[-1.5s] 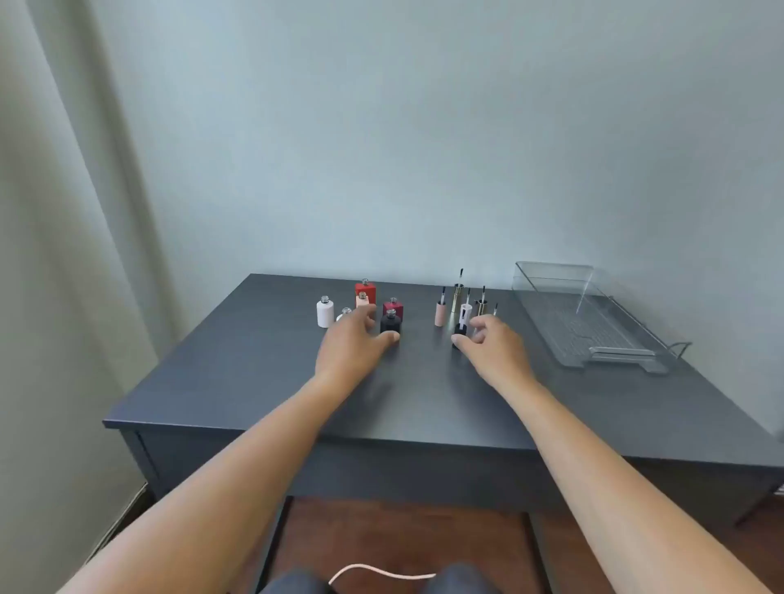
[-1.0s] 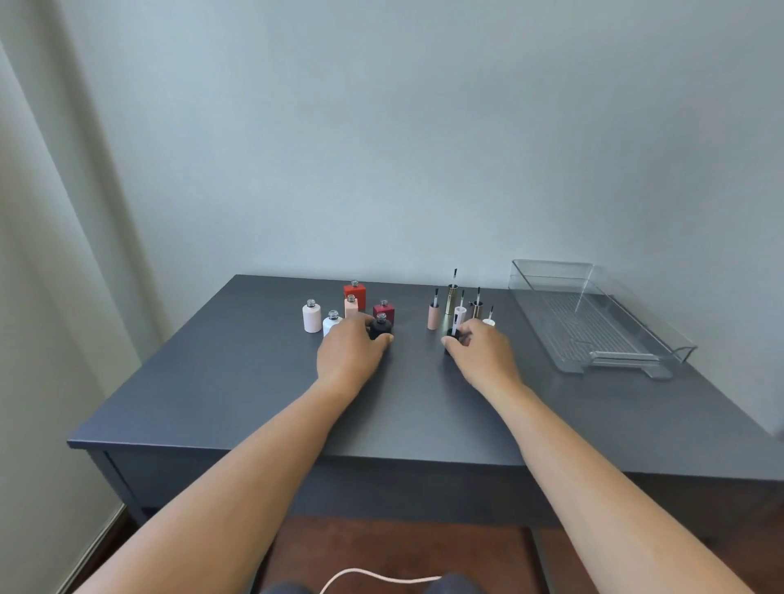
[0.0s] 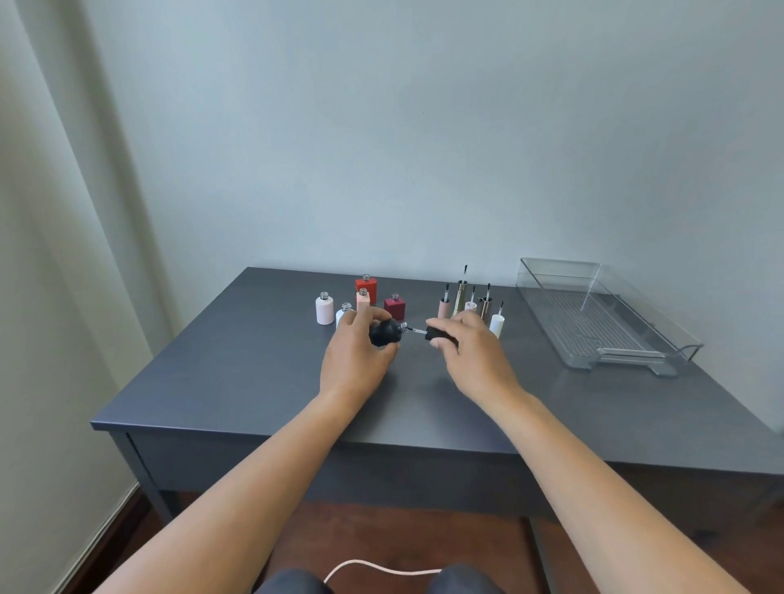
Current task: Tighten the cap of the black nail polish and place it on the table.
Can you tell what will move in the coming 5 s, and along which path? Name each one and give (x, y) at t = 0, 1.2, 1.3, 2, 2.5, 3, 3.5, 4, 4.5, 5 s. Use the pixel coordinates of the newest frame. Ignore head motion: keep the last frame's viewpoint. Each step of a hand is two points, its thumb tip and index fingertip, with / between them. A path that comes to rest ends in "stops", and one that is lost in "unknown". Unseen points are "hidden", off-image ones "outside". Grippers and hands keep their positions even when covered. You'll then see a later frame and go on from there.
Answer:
black nail polish bottle: (386, 332) (392, 334) (395, 333) (394, 335) (394, 335) (395, 335) (397, 336) (404, 340) (409, 349) (407, 345)
black brush cap: (440, 336) (420, 332) (424, 331) (426, 334) (422, 333) (423, 335) (424, 335) (429, 340) (436, 347) (421, 323)
left hand: (395, 342)/(391, 321) (404, 345)/(400, 318) (406, 346)/(403, 319) (402, 347)/(403, 319) (401, 346)/(401, 318) (401, 345)/(402, 318) (403, 345)/(403, 317) (408, 350)/(407, 318) (412, 359)/(411, 332) (417, 352)/(410, 331)
right hand: (437, 338)/(427, 321) (428, 322)/(430, 335) (432, 310)/(435, 347) (435, 308)/(443, 352) (431, 316)/(434, 344) (430, 323)/(433, 347) (431, 332)/(427, 335) (428, 343)/(431, 335) (433, 347)/(430, 356) (501, 317)/(502, 309)

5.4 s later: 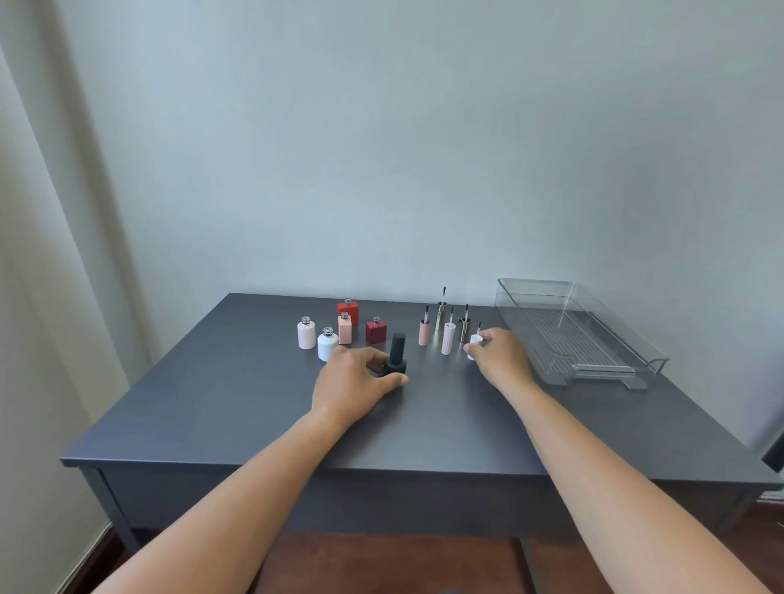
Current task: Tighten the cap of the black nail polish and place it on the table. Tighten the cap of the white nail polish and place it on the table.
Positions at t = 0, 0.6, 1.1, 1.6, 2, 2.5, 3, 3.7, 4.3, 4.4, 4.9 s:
white nail polish bottle: (327, 347) (327, 347) (328, 344) (351, 341) (356, 342) (370, 344) (376, 343) (369, 341) (374, 346) stops
white brush cap: (474, 345) (462, 343) (431, 333) (416, 341) (415, 342) (405, 338) (408, 341) (393, 341) (404, 345) stops
left hand: (404, 375)/(394, 362) (335, 355)/(308, 337) (332, 351)/(320, 343) (356, 351)/(351, 333) (361, 354)/(358, 335) (377, 353)/(374, 334) (379, 356)/(380, 333) (378, 354)/(376, 330) (378, 360)/(377, 336) stops
right hand: (468, 346)/(476, 344) (457, 344)/(460, 342) (428, 342)/(426, 327) (413, 347)/(406, 335) (414, 347)/(405, 337) (415, 343)/(406, 327) (418, 312)/(417, 357) (401, 328)/(405, 334) (410, 320)/(416, 358) (398, 338)/(410, 338) (413, 325)/(417, 358)

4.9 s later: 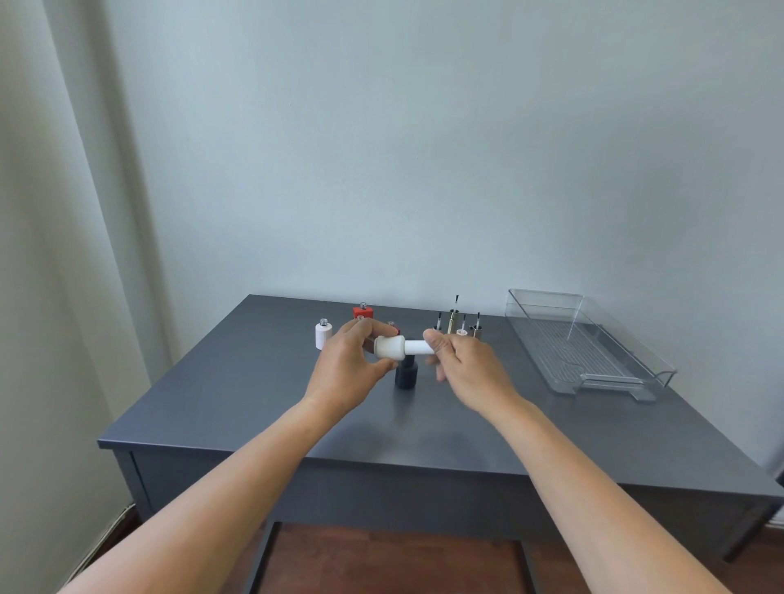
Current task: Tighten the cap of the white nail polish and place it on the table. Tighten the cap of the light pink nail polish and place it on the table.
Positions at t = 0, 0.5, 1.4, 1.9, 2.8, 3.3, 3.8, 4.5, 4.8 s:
white nail polish bottle: (391, 348) (393, 355) (374, 361) (377, 374) stops
white brush cap: (419, 348) (422, 354) (377, 338) (379, 351) stops
light pink nail polish bottle: (323, 336) (323, 336) (323, 336) (323, 336) (323, 336) (323, 332) (338, 326) (360, 319) (366, 321)
light pink brush cap: (462, 332) (462, 332) (462, 332) (457, 341) (452, 336) (444, 327) (442, 321) (423, 321) (419, 321)
left hand: (392, 362)/(392, 338) (393, 369)/(393, 343) (379, 366)/(370, 356) (384, 378)/(371, 370) (328, 339)/(312, 325) (329, 338)/(318, 337) (349, 334)/(338, 328) (377, 333)/(369, 317) (379, 339)/(377, 315)
right hand: (428, 329)/(431, 361) (423, 357)/(417, 355) (471, 330)/(474, 331) (452, 345)/(456, 342) (455, 334)/(455, 341) (444, 330)/(443, 334) (438, 319)/(437, 322) (426, 327)/(414, 313) (425, 326)/(414, 312)

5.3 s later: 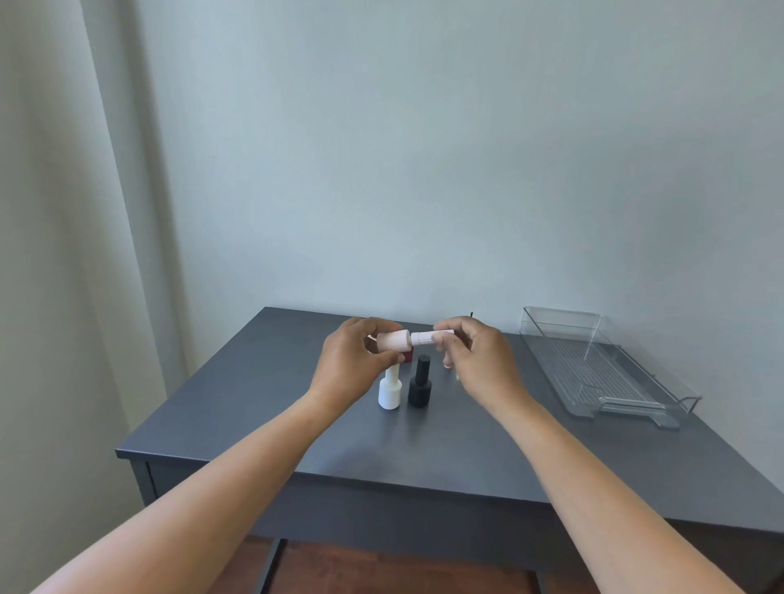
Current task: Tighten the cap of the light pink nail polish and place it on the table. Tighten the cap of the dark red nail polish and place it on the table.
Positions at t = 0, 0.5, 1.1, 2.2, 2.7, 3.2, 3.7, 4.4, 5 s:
light pink nail polish bottle: (393, 342) (391, 341) (387, 338) (390, 337) (392, 343) (399, 346) (374, 339) (364, 384) (365, 387)
light pink brush cap: (430, 337) (430, 338) (426, 337) (428, 338) (430, 344) (432, 347) (386, 311) (366, 355) (366, 356)
left hand: (398, 357)/(401, 331) (396, 357)/(398, 331) (393, 355)/(392, 328) (395, 354)/(398, 328) (397, 359)/(401, 335) (402, 360)/(404, 340) (384, 345)/(374, 335) (372, 395)/(363, 383) (346, 394)/(363, 365)
right hand: (439, 333)/(433, 335) (429, 339)/(422, 335) (414, 332)/(426, 327) (424, 339)/(437, 334) (425, 351)/(428, 341) (437, 344)/(430, 355) (463, 320)/(453, 330) (499, 354)/(506, 343) (488, 355)/(490, 370)

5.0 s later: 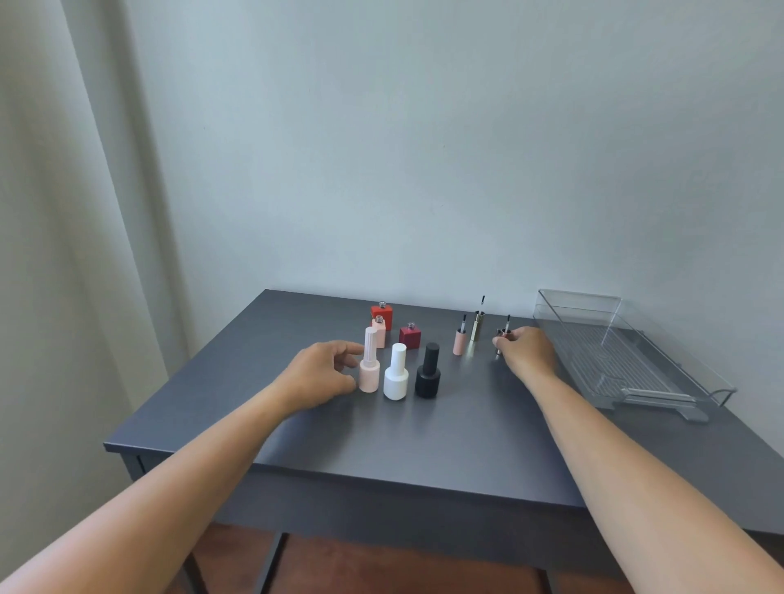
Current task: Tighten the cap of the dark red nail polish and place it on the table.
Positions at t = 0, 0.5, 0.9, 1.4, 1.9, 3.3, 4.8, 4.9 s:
dark red nail polish bottle: (409, 337) (409, 337) (409, 337) (411, 330) (412, 282) (393, 297) (402, 308) (400, 308)
rose gold brush cap: (502, 342) (504, 335) (487, 322) (488, 315) (473, 287) (452, 285) (435, 305) (430, 304)
left hand: (348, 383)/(366, 352) (388, 316)/(383, 301) (414, 330)/(407, 313) (409, 328)/(405, 320) (407, 290)/(405, 278) (405, 306)/(405, 290) (414, 321)/(420, 304) (414, 319)/(418, 302)
right hand: (499, 342)/(502, 358) (498, 336)/(498, 344) (482, 322)/(481, 332) (485, 315)/(479, 322) (473, 291)/(474, 277) (459, 284)/(443, 269) (446, 282)/(448, 295) (443, 295)/(447, 293)

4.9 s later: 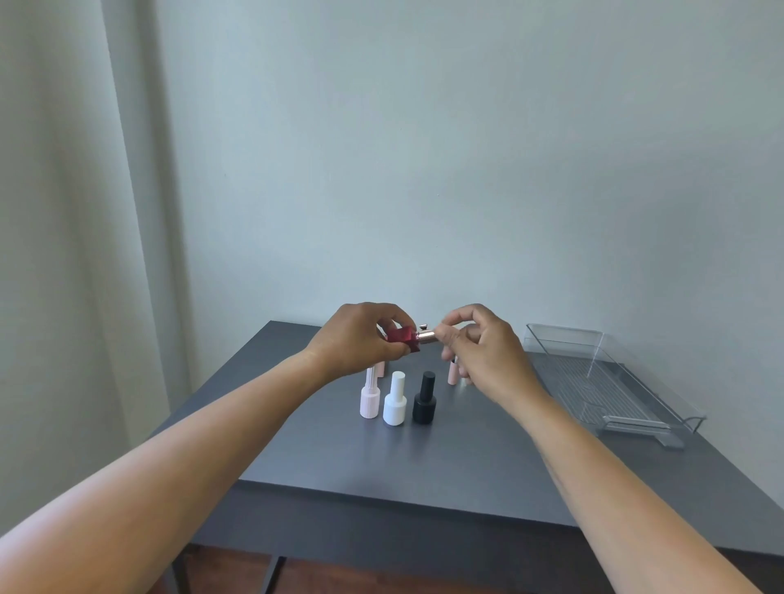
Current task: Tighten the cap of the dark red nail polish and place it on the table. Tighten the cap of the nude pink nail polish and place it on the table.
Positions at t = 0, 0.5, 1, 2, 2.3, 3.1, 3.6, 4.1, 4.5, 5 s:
dark red nail polish bottle: (402, 338) (401, 340) (400, 341) (401, 346) (400, 342) (371, 327) (355, 381) (359, 389) stops
rose gold brush cap: (428, 336) (430, 339) (426, 342) (429, 348) (427, 345) (377, 301) (357, 356) (363, 367) stops
nude pink brush cap: (453, 374) (453, 374) (453, 374) (453, 374) (453, 374) (453, 374) (453, 374) (451, 373) (449, 369) (443, 361)
left hand: (413, 348)/(417, 333) (407, 352)/(416, 337) (402, 352)/(413, 338) (404, 348)/(412, 344) (405, 342)/(409, 335) (373, 330)/(368, 320) (355, 384)/(352, 374) (362, 395)/(360, 382) (353, 362)/(355, 353) (369, 368)/(374, 357)
right hand: (439, 327)/(442, 326) (441, 313)/(446, 360) (437, 322)/(451, 362) (431, 348)/(426, 337) (432, 340)/(427, 344) (450, 316)/(446, 319) (451, 378)/(462, 366) (449, 371)/(450, 375) (448, 366)/(447, 371) (442, 357)/(440, 361)

